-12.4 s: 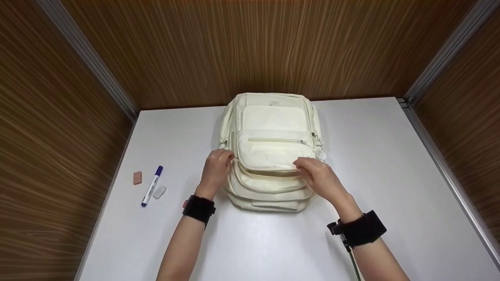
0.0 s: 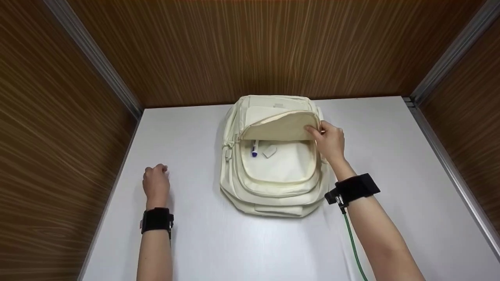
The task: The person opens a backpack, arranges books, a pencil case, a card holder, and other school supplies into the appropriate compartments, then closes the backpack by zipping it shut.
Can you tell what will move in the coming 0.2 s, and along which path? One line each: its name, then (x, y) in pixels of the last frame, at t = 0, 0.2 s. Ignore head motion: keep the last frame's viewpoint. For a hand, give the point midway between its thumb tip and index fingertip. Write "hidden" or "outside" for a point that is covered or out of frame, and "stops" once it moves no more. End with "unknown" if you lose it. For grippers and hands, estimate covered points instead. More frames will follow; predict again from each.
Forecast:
left hand: (170, 168) (182, 159)

